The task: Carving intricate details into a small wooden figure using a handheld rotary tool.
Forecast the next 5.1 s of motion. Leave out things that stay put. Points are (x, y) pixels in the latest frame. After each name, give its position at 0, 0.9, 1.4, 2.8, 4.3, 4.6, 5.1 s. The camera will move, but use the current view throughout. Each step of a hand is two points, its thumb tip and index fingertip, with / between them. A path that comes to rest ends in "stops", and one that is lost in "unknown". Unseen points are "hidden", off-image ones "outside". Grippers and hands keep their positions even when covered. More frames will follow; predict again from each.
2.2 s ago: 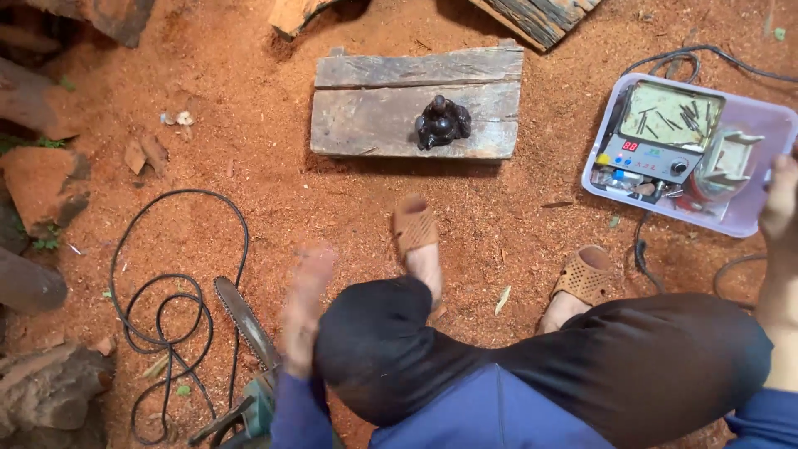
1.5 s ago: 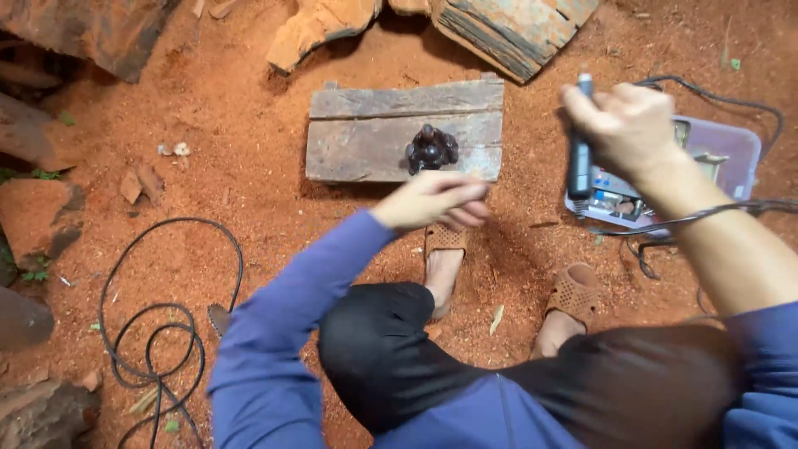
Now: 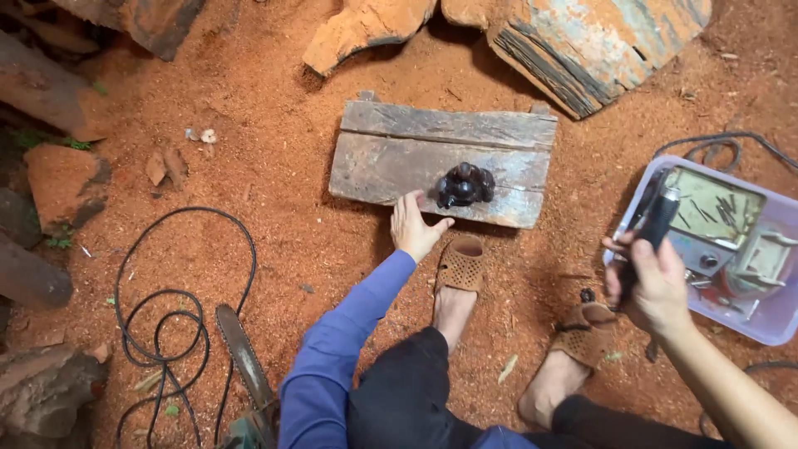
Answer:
dark wooden Buddha figurine: (464, 186) (498, 177) (502, 188) stops
black rotary tool handpiece: (648, 243) (686, 235) (655, 252) (675, 268) (415, 261) (441, 279) (440, 274)
thin metal carving bit: hidden (718, 170) (681, 185) (700, 210) hidden (448, 227) (443, 224)
left hand: (449, 219)/(419, 192) (492, 209)/(482, 186) (500, 221)/(484, 194) (457, 192)/(438, 168) (405, 240)/(425, 251) (439, 254)/(457, 271) (435, 251)/(453, 267)
right hand: (638, 245)/(627, 238) (659, 241)/(653, 237) (629, 258)/(629, 254) (646, 274)/(646, 269) (722, 252)/(721, 275) (705, 260)/(708, 276) (701, 261)/(714, 264)

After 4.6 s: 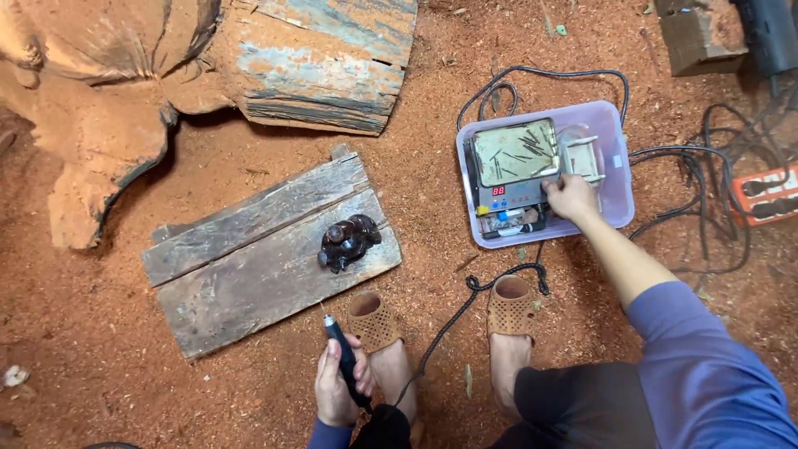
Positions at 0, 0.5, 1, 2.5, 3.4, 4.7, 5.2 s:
dark wooden Buddha figurine: (348, 242) (348, 242) (348, 242) (348, 242) (348, 242) (584, 185) (606, 192)
black rotary tool handpiece: (347, 363) (344, 358) (343, 361) (338, 358) (335, 359) (309, 351) (315, 354)
thin metal carving bit: (323, 308) (318, 308) (316, 308) (311, 309) (306, 308) (269, 312) (277, 311)
left hand: (330, 341)/(357, 343) (325, 339)/(352, 341) (324, 341)/(351, 342) (319, 341)/(347, 340) (313, 339)/(343, 338) (285, 333)/(311, 331) (288, 337)/(320, 331)
right hand: (548, 184)/(558, 195) (545, 189)/(555, 185) (555, 196)/(559, 187) (491, 237)/(500, 201) (484, 232)/(495, 198) (610, 168)/(596, 151) (615, 169)/(604, 160)

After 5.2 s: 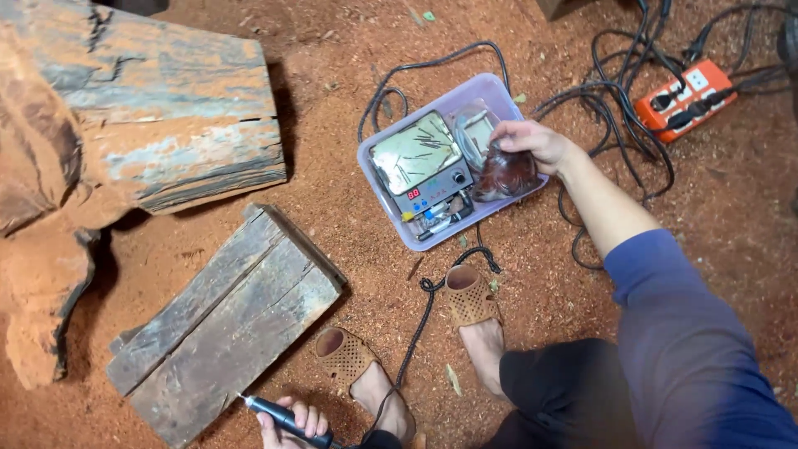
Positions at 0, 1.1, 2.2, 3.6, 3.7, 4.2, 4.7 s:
dark wooden Buddha figurine: (505, 171) (508, 175) (543, 167) (486, 221) stops
black rotary tool handpiece: (289, 422) (300, 414) (299, 380) outside outside outside outside
thin metal carving bit: (239, 395) (254, 383) hidden outside hidden hidden hidden
left hand: (259, 415)/(286, 398) (276, 411)/(299, 387) (282, 379)/(295, 345) outside outside (348, 402)/(338, 382) outside
right hand: (505, 147)/(493, 141) (497, 159)/(488, 152) (536, 153)/(524, 145) (479, 199)/(480, 190) (429, 364)/(398, 325) (245, 424)/(248, 398) outside

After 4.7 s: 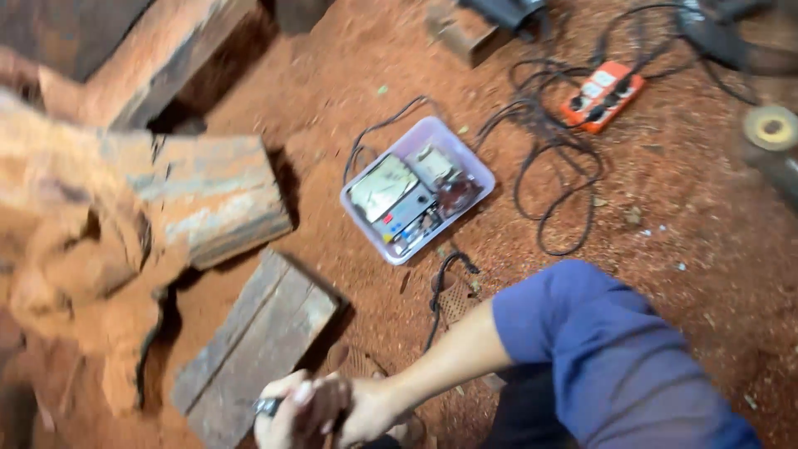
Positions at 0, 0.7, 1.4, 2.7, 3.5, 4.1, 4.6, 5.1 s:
black rotary tool handpiece: (293, 409) (242, 390) (349, 200) (400, 148) (385, 150) stops
thin metal carving bit: hidden (304, 353) (274, 374) (334, 376) stops
left hand: (301, 390)/(307, 421) (300, 361)/(310, 338) (256, 379)/(263, 363) (323, 373)/(331, 361) (326, 370)/(334, 359) stops
right hand: (335, 439)/(334, 434) (378, 411)/(386, 402) (405, 198)/(410, 196) (445, 157)/(456, 152) (452, 178)/(454, 171) (472, 198)/(458, 192) (478, 214)/(456, 204) (454, 217)/(440, 216)

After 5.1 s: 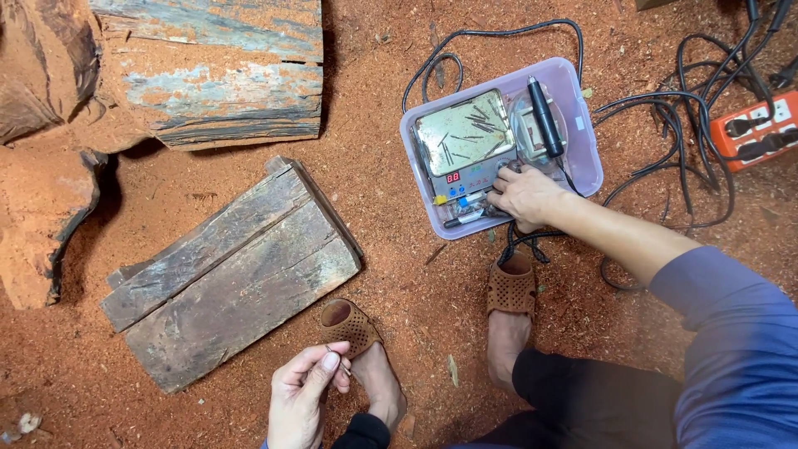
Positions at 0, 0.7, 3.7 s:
left hand: (332, 360)/(344, 346) (346, 357)/(359, 346) (178, 327)/(170, 319)

